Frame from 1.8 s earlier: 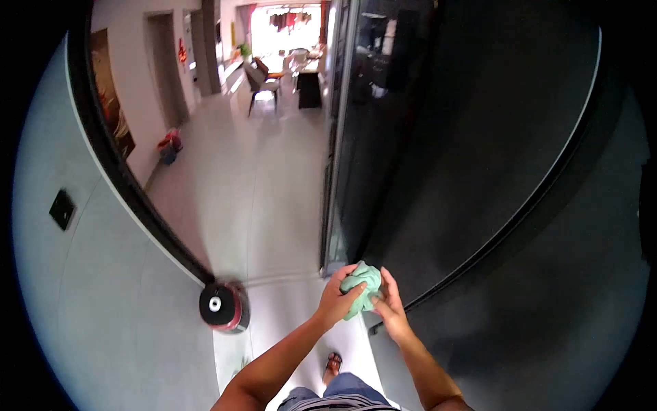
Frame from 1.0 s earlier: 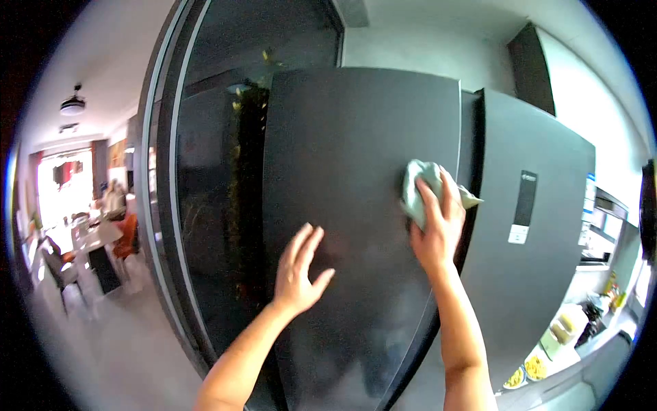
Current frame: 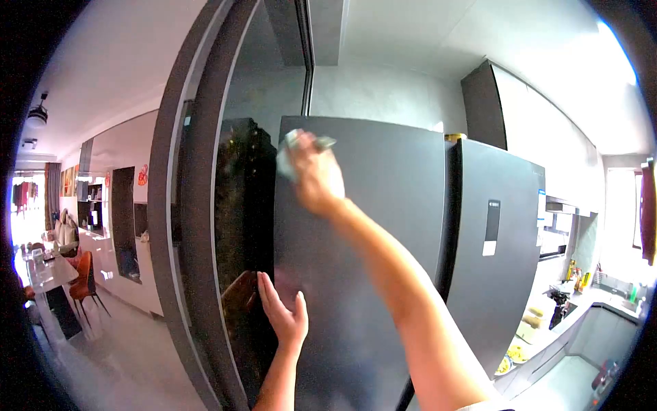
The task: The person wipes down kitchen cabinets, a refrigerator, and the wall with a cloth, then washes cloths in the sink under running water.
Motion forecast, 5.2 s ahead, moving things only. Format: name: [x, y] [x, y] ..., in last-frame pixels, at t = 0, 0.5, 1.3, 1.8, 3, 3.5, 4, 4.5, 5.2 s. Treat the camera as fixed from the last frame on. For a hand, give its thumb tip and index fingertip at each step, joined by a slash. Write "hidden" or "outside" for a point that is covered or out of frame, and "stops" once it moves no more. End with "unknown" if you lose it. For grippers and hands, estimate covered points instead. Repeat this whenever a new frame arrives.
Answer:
light green cloth: [299, 153] [395, 308] [381, 288] [331, 294] [382, 366] [326, 404] [340, 410] outside outside
left hand: [298, 293]/[264, 274] [321, 335]/[301, 311] [320, 369]/[301, 352] [318, 390]/[298, 374] outside outside outside outside outside
right hand: [306, 172]/[298, 143] [389, 323]/[388, 296] [383, 304]/[374, 284] [341, 304]/[329, 287] [388, 373]/[375, 367] [337, 409]/[323, 404] [347, 410]/[335, 407] outside outside

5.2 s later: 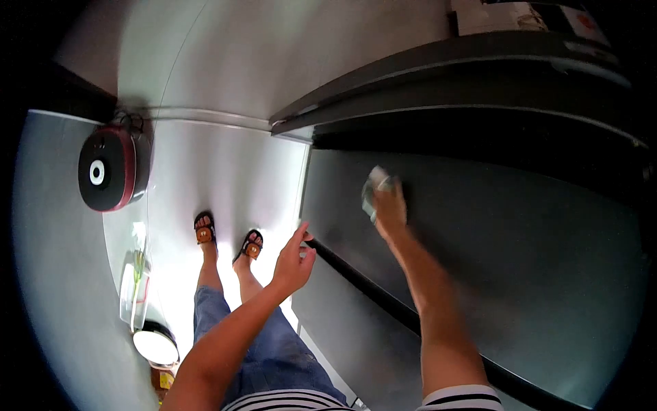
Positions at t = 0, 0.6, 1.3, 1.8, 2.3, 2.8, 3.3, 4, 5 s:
light green cloth: [378, 192] [378, 175] [340, 192] [326, 206] [313, 225] [304, 170] [306, 238] [160, 198] hidden
left hand: [313, 252]/[305, 223] [298, 231]/[295, 200] [285, 228]/[279, 208] [283, 219]/[280, 208] [279, 214]/[278, 206] [273, 210]/[273, 204] [260, 219]/[261, 212] [146, 209]/[147, 191] unknown
right hand: [382, 200]/[377, 184] [376, 198]/[381, 179] [345, 208]/[344, 191] [328, 213]/[328, 198] [320, 234]/[313, 224] [307, 182]/[305, 172] [307, 244]/[307, 241] [174, 176]/[159, 179] unknown

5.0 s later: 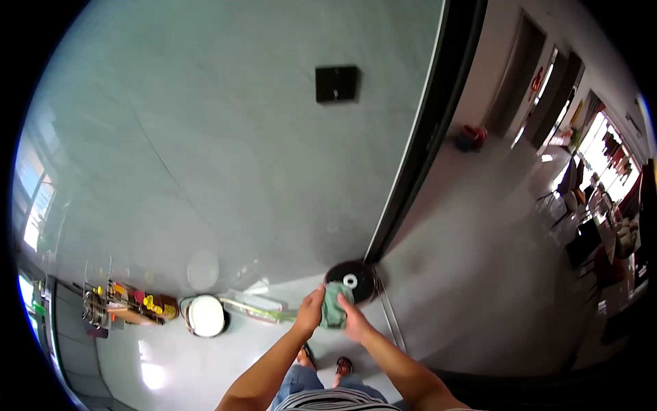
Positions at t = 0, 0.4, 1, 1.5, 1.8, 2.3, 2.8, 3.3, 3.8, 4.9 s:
light green cloth: [335, 305] [369, 180] outside outside outside [389, 82] [395, 144] [348, 127] [282, 107] outside
left hand: [322, 287]/[329, 293] [284, 223]/[279, 205] [251, 75]/[230, 22] [257, 81]/[230, 25] [256, 86]/[234, 30] [280, 163]/[274, 116] [290, 196]/[287, 157] [281, 216]/[269, 182] [270, 210]/[254, 181] [180, 192]/[153, 167]
right hand: [339, 297]/[330, 291] [386, 164]/[378, 162] outside outside outside [382, 94]/[383, 76] [384, 148]/[400, 141] [332, 141]/[346, 122] [283, 120]/[268, 110] outside

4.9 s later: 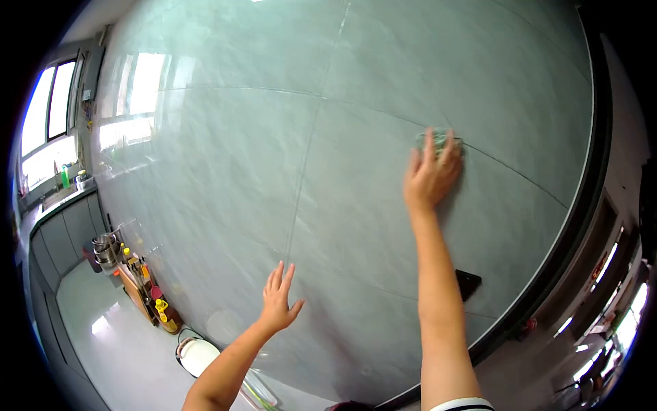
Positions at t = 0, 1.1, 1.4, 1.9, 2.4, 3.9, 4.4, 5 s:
light green cloth: [438, 144] [275, 120] [248, 263] [284, 306] [310, 328] [284, 375] [270, 375] [251, 314]
left hand: [302, 302]/[293, 267] [230, 268]/[221, 236] [226, 290]/[217, 260] [240, 329]/[234, 303] [292, 361]/[282, 342] [279, 397]/[269, 393] [281, 401]/[272, 398] [267, 377]/[255, 370]
right hand: [422, 152]/[428, 132] [271, 133]/[269, 111] [249, 274]/[242, 270] [289, 317]/[282, 312] [320, 339]/[314, 333] [289, 378]/[284, 375] [276, 379]/[273, 377] [256, 324]/[251, 319]

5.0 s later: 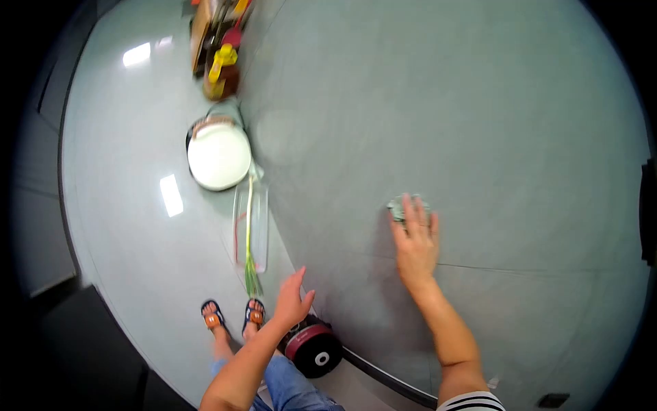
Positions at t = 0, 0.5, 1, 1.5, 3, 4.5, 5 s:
light green cloth: [408, 209] [630, 231] hidden hidden hidden outside outside
left hand: [312, 293]/[303, 268] [358, 312]/[345, 251] [557, 126]/[550, 40] unknown
right hand: [400, 231]/[397, 214] [619, 243]/[628, 219] unknown

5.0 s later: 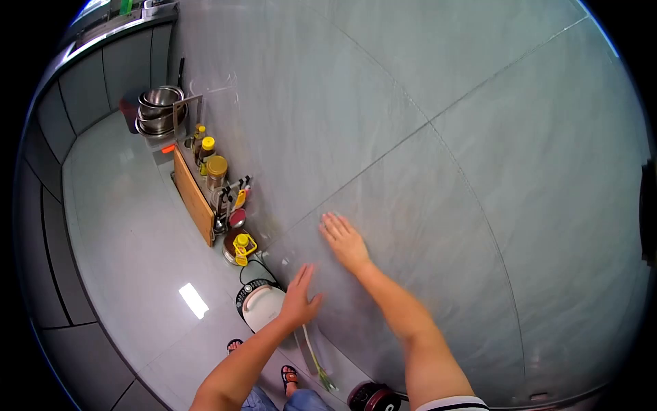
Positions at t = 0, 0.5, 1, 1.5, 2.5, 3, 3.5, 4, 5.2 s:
light green cloth: [442, 230] [473, 265] [495, 293] [487, 338] [418, 360] [398, 361] [374, 353] [382, 358] [361, 315]
left hand: [319, 297]/[311, 264] [350, 313]/[344, 285] [381, 344]/[378, 323] [401, 364]/[399, 346] [390, 399]/[387, 385] [376, 389]/[365, 379] [364, 389]/[353, 381] [367, 388]/[360, 380] [348, 369]/[344, 359]
right hand: [332, 240]/[322, 225] [392, 271]/[386, 255] [477, 309]/[485, 295] [479, 350]/[483, 340] [419, 369]/[416, 363] [403, 365]/[397, 361] [378, 358]/[376, 353] [387, 365]/[383, 361] [364, 327]/[358, 318]

